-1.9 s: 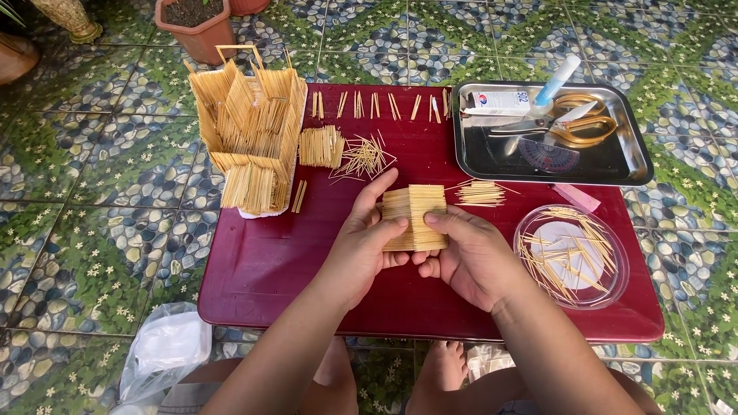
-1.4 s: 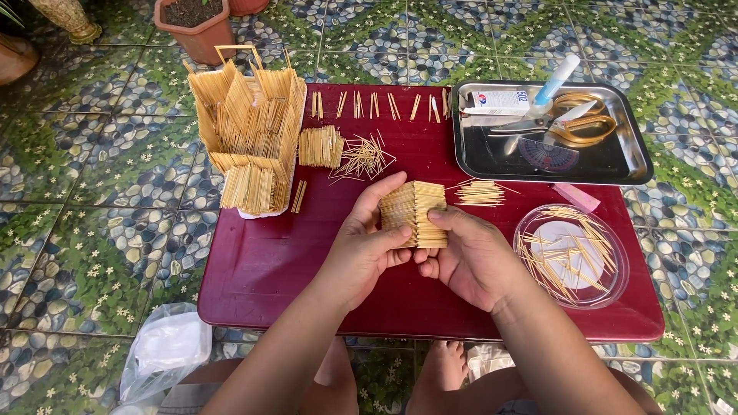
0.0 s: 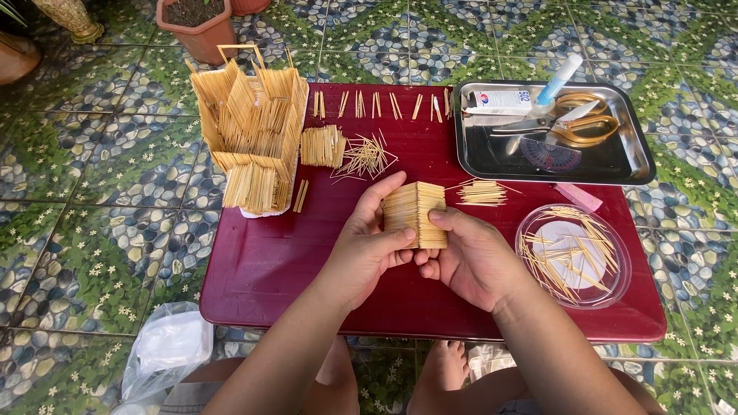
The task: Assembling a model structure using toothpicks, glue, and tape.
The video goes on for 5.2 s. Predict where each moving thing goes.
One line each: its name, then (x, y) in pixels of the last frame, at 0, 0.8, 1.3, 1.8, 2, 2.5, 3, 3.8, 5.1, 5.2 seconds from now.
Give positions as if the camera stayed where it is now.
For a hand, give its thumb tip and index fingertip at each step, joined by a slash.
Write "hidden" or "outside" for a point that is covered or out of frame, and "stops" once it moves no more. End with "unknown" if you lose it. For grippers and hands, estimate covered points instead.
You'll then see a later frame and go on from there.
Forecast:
flat toothpick panel: (400, 214) (400, 213) (396, 214) (371, 210) (377, 208) (388, 211) stops
flat toothpick panel: (432, 216) (434, 212) (436, 213) (439, 211) (442, 211) (447, 219) (440, 216) stops
left hand: (412, 235)/(403, 175) (411, 230)/(398, 175) (407, 219)/(395, 176) (368, 202)/(390, 183) (368, 201)/(392, 188) (392, 207)/(392, 202) (394, 212)/(393, 203) (394, 212)/(394, 204) (390, 208)/(391, 201) (389, 208)/(390, 202)
right hand: (433, 211)/(423, 218) (442, 206)/(432, 212) (444, 205)/(433, 211) (448, 204)/(439, 210) (446, 204)/(439, 211) (454, 217)/(455, 225) (444, 216)/(444, 222) stops

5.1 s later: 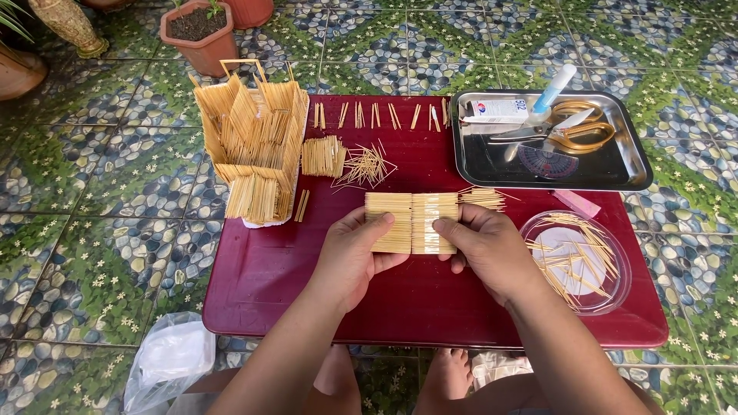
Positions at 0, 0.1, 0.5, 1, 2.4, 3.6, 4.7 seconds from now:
flat toothpick panel: (435, 224) (434, 224) (434, 223) (436, 223) (437, 223) (437, 222) (471, 252)
left hand: (389, 217)/(390, 210) (388, 217)/(389, 211) (387, 215)/(389, 210) (389, 216)/(390, 211) (389, 215)/(389, 212) (390, 216)/(390, 210) (407, 224)/(402, 216)
right hand: (439, 224)/(438, 229) (439, 224)/(438, 230) (438, 223)/(439, 230) (439, 223)/(438, 228) (439, 221)/(438, 227) (440, 221)/(439, 228) (482, 229)/(479, 209)

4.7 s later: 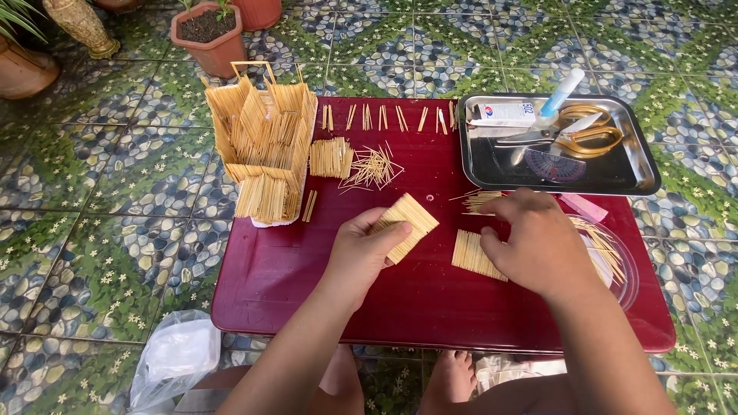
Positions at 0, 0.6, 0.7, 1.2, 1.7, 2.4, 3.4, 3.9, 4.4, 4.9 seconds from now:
flat toothpick panel: (406, 227) (440, 214) (446, 205) (447, 207) (451, 203) (464, 212) (515, 173) (409, 226) (386, 235) (385, 248)
toothpick model house: (263, 146) (263, 146) (263, 146) (262, 150) (236, 151) (320, 272) (398, 277) stops
left hand: (412, 228)/(407, 220) (202, 133)/(206, 134) (138, 115)/(138, 107) (193, 109)/(224, 111) (150, 120)/(174, 114) (196, 324)/(219, 289) (347, 373)/(345, 347) (296, 183)/(314, 180) (335, 255)/(349, 252) (340, 267)/(348, 271)
right hand: (489, 234)/(485, 214) (455, 217)/(454, 224) (460, 207)/(459, 214) (461, 208)/(459, 216) (465, 204)/(464, 211) (486, 207)/(474, 209) (532, 183)/(528, 183) (430, 235)/(432, 234) (410, 246)/(409, 245) (419, 255)/(415, 246)

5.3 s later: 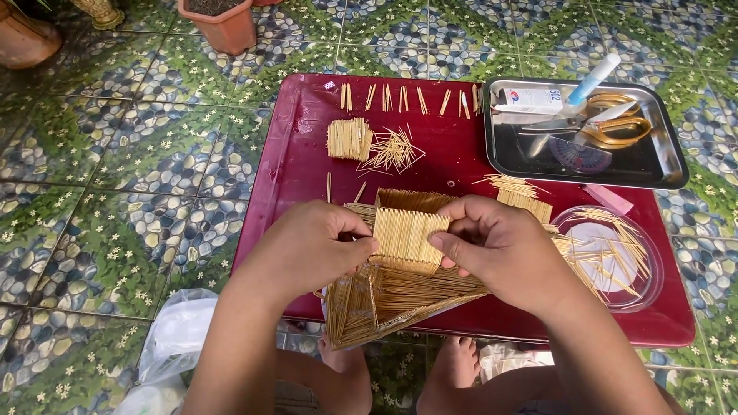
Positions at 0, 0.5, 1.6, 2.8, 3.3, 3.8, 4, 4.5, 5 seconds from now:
right hand: (443, 245)/(437, 224) (442, 243)/(438, 215) (441, 260)/(438, 208) (441, 261)/(450, 256) (442, 269)/(453, 273) (438, 265)/(458, 275) stops

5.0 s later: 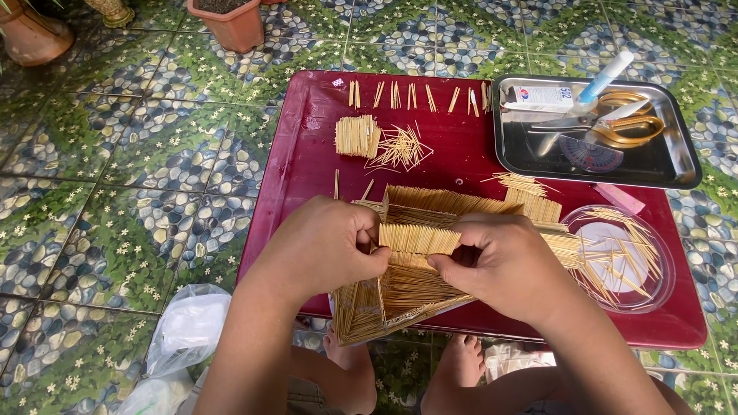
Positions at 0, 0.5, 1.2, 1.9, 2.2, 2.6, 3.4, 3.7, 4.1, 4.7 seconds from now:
left hand: (375, 255)/(371, 258) (384, 254)/(369, 251) (400, 256)/(381, 252) (386, 254)/(354, 258) (377, 256)/(366, 256) (369, 259)/(364, 254) (369, 259)/(355, 257) stops
right hand: (441, 260)/(466, 274) (438, 263)/(469, 275) (436, 266)/(469, 281) (441, 265)/(465, 274) (444, 264)/(455, 265) (441, 264)/(457, 265) (456, 273)/(461, 263) (452, 270)/(466, 265) stops

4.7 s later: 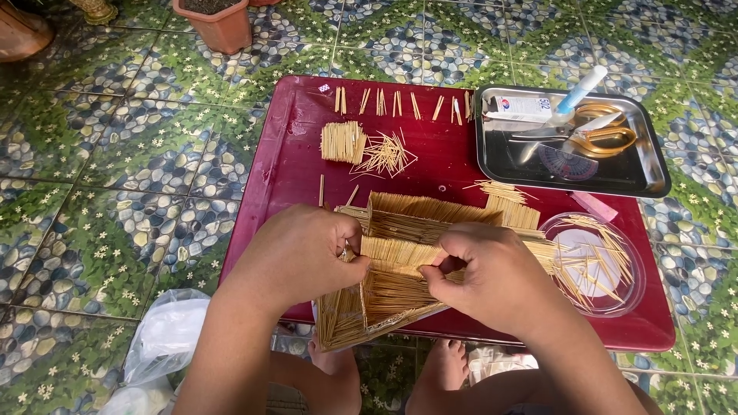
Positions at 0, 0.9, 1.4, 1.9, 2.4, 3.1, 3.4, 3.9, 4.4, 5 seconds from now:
flat toothpick panel: (401, 252) (402, 253) (401, 253) (403, 253) (402, 253) (403, 251) (401, 251) (403, 251) (404, 251) (556, 136)
left hand: (355, 265)/(336, 263) (358, 265)/(344, 262) (354, 266)/(344, 261) (357, 265)/(346, 261) (357, 265)/(346, 259) (357, 263)/(345, 261) (357, 264)/(345, 260) (358, 265)/(342, 259) (359, 266)/(343, 263) (289, 216)/(303, 209)
right hand: (431, 275)/(444, 272) (432, 274)/(445, 272) (430, 276)/(444, 275) (431, 277)/(443, 275) (431, 276)/(445, 276) (434, 276)/(445, 273) (433, 275)/(446, 272) (433, 275)/(446, 272) (434, 275)/(449, 274) (543, 185)/(546, 188)

